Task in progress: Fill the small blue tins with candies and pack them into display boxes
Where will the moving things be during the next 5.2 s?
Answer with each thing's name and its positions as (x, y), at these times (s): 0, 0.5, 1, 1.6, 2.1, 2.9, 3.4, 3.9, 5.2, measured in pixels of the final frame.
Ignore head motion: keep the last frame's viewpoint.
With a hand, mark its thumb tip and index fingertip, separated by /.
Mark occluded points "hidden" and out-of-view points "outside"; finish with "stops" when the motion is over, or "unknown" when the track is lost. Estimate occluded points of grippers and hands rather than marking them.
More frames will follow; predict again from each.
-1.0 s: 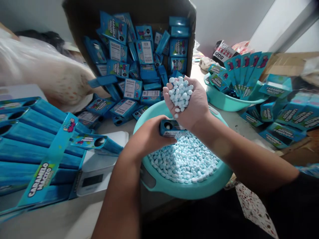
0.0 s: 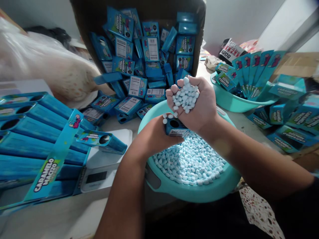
small blue candy tin: (176, 127) (177, 126) (177, 129) (177, 131) (174, 130) (167, 115) (163, 111) (161, 109) (159, 108)
handful of pale blue candies: (185, 96) (187, 96) (183, 100) (180, 101) (175, 108) hidden hidden hidden hidden
left hand: (183, 139)/(180, 126) (182, 138)/(178, 124) (184, 138)/(178, 125) (184, 140)/(179, 126) (182, 138)/(181, 126) (175, 121)/(167, 111) (171, 115)/(162, 107) (166, 114)/(158, 105) (164, 112)/(158, 105)
right hand: (189, 73)/(185, 80) (189, 75)/(183, 80) (184, 79)/(180, 83) (183, 80)/(182, 88) (177, 77)/(181, 102) (178, 148)/(189, 158) (181, 139)/(184, 141) (178, 127)/(176, 130) (169, 148)/(166, 148)

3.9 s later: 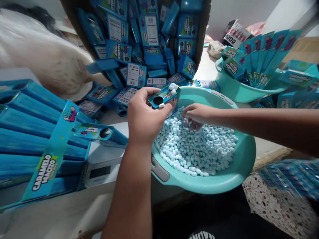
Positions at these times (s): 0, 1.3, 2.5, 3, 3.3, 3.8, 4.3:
small blue candy tin: (165, 99) (164, 97) (165, 99) (177, 109) (177, 115) (177, 116) (175, 114)
handful of pale blue candies: hidden hidden hidden (204, 76) (191, 92) (187, 93) (177, 100)
left hand: (172, 104)/(162, 94) (169, 102)/(162, 95) (173, 103)/(165, 96) (181, 116)/(180, 107) (186, 119)/(186, 111) (188, 123)/(186, 114) (187, 120)/(183, 110)
right hand: (182, 118)/(181, 122) (175, 141)/(171, 141) unknown

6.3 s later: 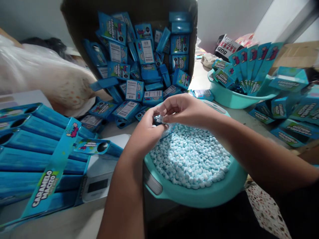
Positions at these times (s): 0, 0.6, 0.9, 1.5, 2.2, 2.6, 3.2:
small blue candy tin: (161, 122) (162, 121) (165, 121) (169, 121) (168, 120) (162, 118) (107, 123)
left hand: (169, 124)/(167, 107) (168, 125)/(170, 112) (168, 126)/(166, 109) (170, 127)/(170, 114) (170, 127)/(169, 115) (163, 113)/(157, 107) (108, 141)/(85, 124)
right hand: (163, 121)/(160, 116) (167, 116)/(157, 118) (173, 113)/(165, 122) (175, 112)/(176, 117) (175, 178)/(173, 153) (178, 145)/(178, 121) (160, 107)/(142, 90)

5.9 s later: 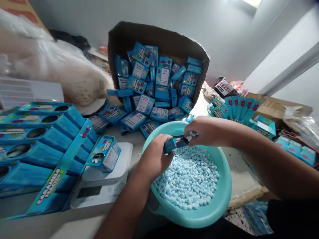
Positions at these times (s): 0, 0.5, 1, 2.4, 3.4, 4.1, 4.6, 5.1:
small blue candy tin: (105, 153) (105, 153) (105, 153) (105, 153) (105, 153) (105, 153) (105, 153) (108, 144)
small blue candy tin: (176, 143) (176, 143) (177, 142) (175, 136) (177, 140) (176, 139) (163, 136) (11, 232)
small handful of pale blue candies: (191, 135) (190, 133) (194, 126) hidden hidden hidden hidden hidden
small handful of pale blue candies: hidden hidden hidden hidden (194, 130) (203, 136) hidden hidden
left hand: (171, 151)/(174, 145) (170, 150)/(174, 143) (171, 150)/(174, 142) (173, 144)/(173, 136) (171, 149)/(174, 139) (171, 148)/(173, 138) (160, 147)/(154, 137) (64, 209)/outside
right hand: (191, 145)/(188, 141) (189, 143)/(184, 135) (184, 140)/(195, 133) (180, 181)/(173, 166) (189, 138)/(188, 132) (197, 143)/(193, 137) unknown

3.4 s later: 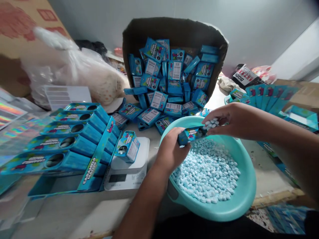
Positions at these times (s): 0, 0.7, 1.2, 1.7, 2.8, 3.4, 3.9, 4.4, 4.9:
small blue candy tin: (127, 147) (127, 147) (127, 147) (129, 138) (205, 137) (197, 135) (203, 123) (202, 122) (200, 126)
small blue candy tin: (192, 135) (191, 134) (179, 130) (71, 201) (130, 150) (130, 150) (137, 144) (160, 145) (133, 147)
small handful of pale blue candies: (211, 123) (221, 130) hidden hidden hidden hidden hidden hidden hidden
left hand: (187, 143)/(190, 133) (187, 142)/(188, 133) (177, 141)/(171, 131) (103, 189)/(62, 189) (205, 151)/(197, 141) (184, 150)/(182, 136) (145, 146)/(127, 128) (154, 148)/(166, 133) (137, 147)/(128, 135)
right hand: (206, 132)/(204, 126) (215, 137)/(210, 131) unknown

